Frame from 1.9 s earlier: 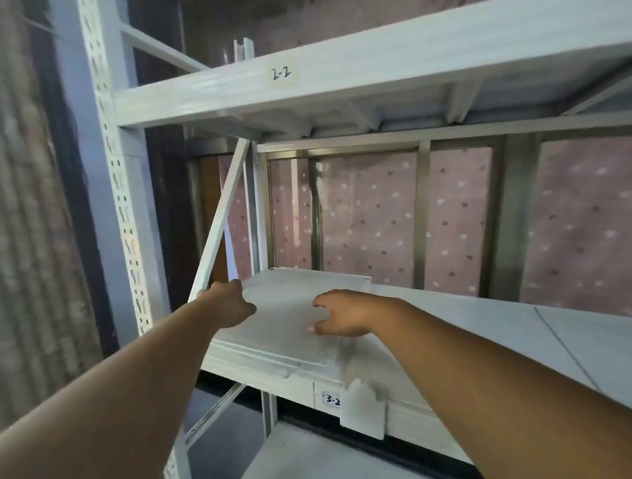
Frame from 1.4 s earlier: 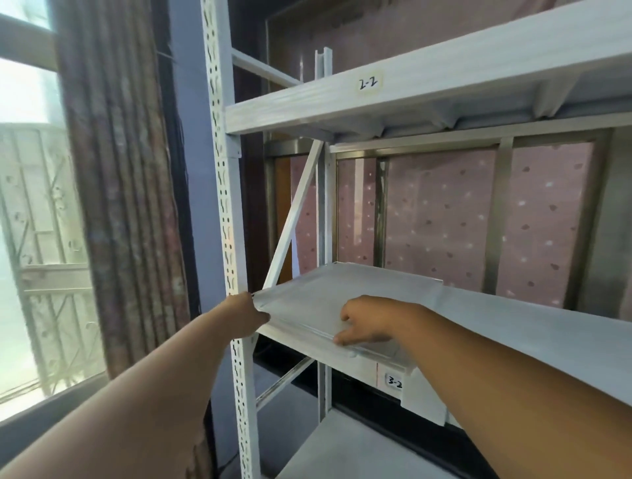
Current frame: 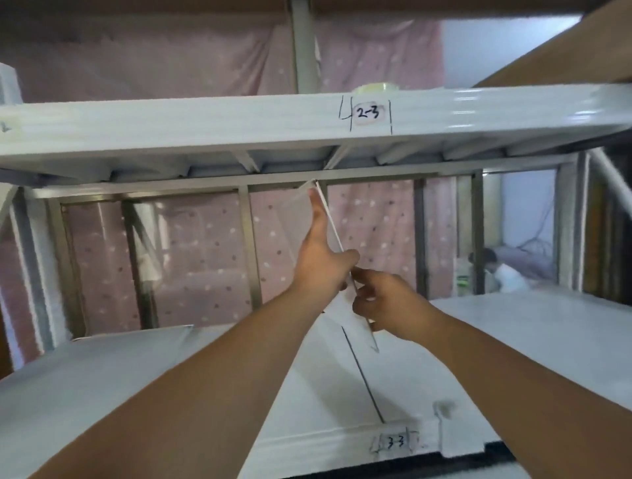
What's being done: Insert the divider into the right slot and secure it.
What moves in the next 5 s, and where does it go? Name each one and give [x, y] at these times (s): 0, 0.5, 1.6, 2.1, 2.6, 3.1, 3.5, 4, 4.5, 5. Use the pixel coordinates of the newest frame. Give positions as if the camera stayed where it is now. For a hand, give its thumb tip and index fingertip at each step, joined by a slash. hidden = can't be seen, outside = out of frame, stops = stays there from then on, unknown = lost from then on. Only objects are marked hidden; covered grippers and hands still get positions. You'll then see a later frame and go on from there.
translucent white divider panel: [321, 259] [498, 253] [629, 252] [631, 250] outside [626, 250] [629, 248] [626, 247] [608, 258] [613, 257]
left hand: [353, 256]/[311, 188] [556, 246]/[512, 166] outside outside outside outside outside outside outside outside
right hand: [356, 305]/[339, 278] [547, 306]/[523, 278] outside outside outside outside outside outside outside outside

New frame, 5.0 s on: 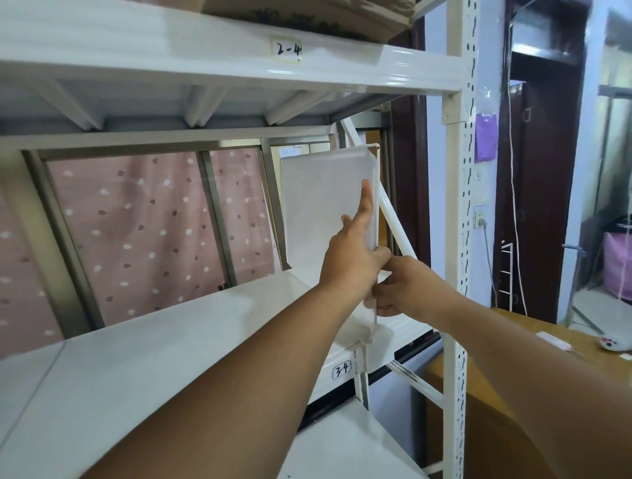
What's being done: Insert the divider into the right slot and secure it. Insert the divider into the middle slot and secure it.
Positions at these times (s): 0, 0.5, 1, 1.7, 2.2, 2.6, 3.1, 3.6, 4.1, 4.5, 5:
left hand: [383, 248]/[360, 177] [376, 243]/[337, 191] [367, 250]/[315, 210] [227, 328]/[203, 272] outside outside unknown
right hand: [374, 294]/[363, 273] [370, 292]/[361, 290] [359, 289]/[377, 256] [345, 323]/[389, 274] [97, 360]/[176, 290] outside unknown

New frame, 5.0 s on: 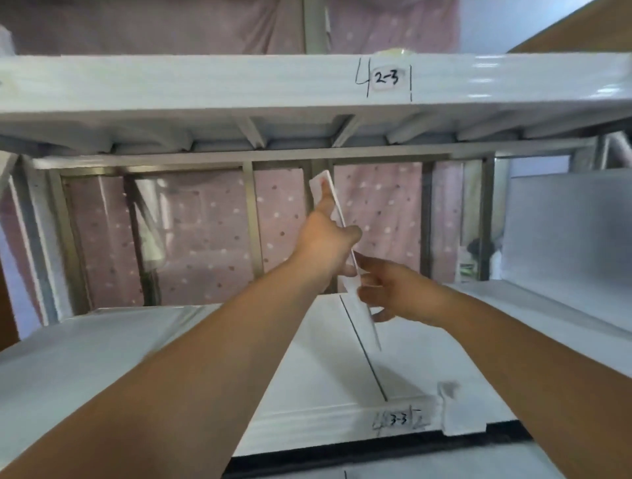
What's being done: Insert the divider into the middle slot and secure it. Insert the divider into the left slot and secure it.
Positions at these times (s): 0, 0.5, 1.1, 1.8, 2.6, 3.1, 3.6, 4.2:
translucent white divider panel: [343, 257] [402, 253] [417, 255] [420, 255] [417, 260] stops
left hand: [355, 235]/[337, 193] [444, 246]/[417, 178] [467, 248]/[443, 173] [479, 257]/[457, 180] [478, 284]/[459, 208] [456, 261]/[417, 229] [281, 276]/[257, 252] outside
right hand: [349, 280]/[342, 276] [443, 300]/[428, 282] [455, 303]/[435, 284] [462, 310]/[445, 293] [466, 330]/[441, 301] [452, 303]/[471, 243] [304, 304]/[330, 250] [30, 395]/[77, 336]

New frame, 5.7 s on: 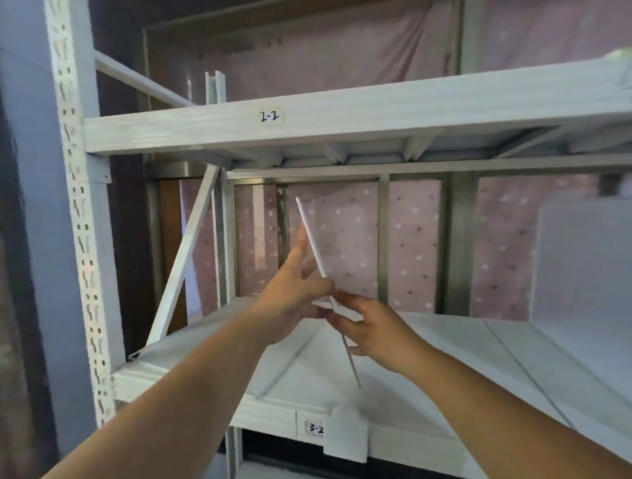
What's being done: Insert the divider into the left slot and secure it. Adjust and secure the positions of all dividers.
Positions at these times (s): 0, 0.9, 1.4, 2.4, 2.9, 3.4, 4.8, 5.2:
translucent white divider panel: [326, 288] [351, 285] [352, 290] [356, 290] [356, 290] [357, 278] [318, 269] [318, 269]
white plastic divider clip: [346, 433] [346, 433] [346, 433] [346, 433] [346, 433] [346, 433] [311, 427] [311, 427]
left hand: [339, 292]/[316, 226] [369, 291]/[360, 214] [365, 301]/[366, 233] [344, 329]/[324, 290] [334, 476]/outside [333, 434]/[378, 443] [437, 473]/outside outside
right hand: [321, 310]/[319, 282] [348, 316]/[336, 295] [344, 330]/[340, 331] [351, 362]/[366, 321] [364, 432]/[364, 376] [363, 434]/[367, 389] [476, 443]/[457, 388] outside

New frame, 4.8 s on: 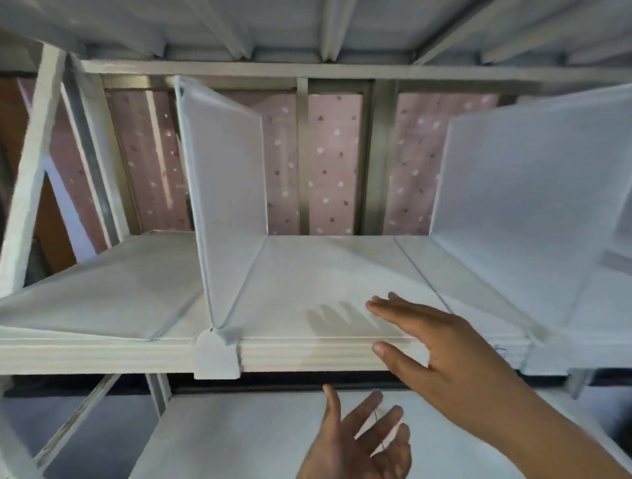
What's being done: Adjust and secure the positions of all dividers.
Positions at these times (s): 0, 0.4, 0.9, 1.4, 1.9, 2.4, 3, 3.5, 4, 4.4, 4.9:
translucent white divider panel: [528, 202] [528, 202] [528, 202] [528, 202] [519, 196] [508, 195] [482, 196] [465, 215] stops
white plastic divider clip: [546, 354] [546, 354] [551, 352] [546, 351] [539, 353] [528, 353] [510, 353] stops
left hand: [342, 371]/[393, 405] [472, 377]/[539, 416] [486, 352]/[534, 371] [467, 362]/[528, 353] [455, 344]/[498, 333] [453, 347]/[530, 348] [476, 370]/[524, 347] [569, 394]/outside outside outside outside
right hand: [374, 341]/[361, 295] [601, 389]/[574, 369] [563, 359]/[536, 321] [558, 352]/[538, 318] [545, 356]/[560, 332] [546, 350]/[547, 315] [529, 354]/[558, 323] outside outside outside outside

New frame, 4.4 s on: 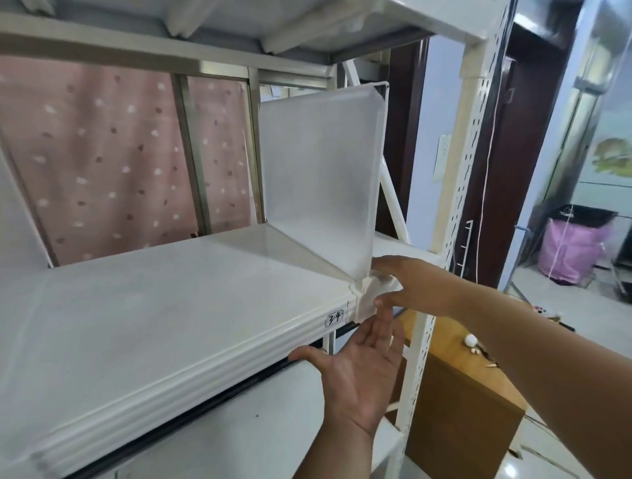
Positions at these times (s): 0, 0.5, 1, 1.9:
left hand: [300, 336]/[384, 303] [309, 337]/[375, 300] [317, 331]/[367, 302] [313, 345]/[333, 361]
right hand: [375, 304]/[368, 268] [370, 298]/[365, 277] [363, 301]/[368, 274] [361, 315]/[361, 280]

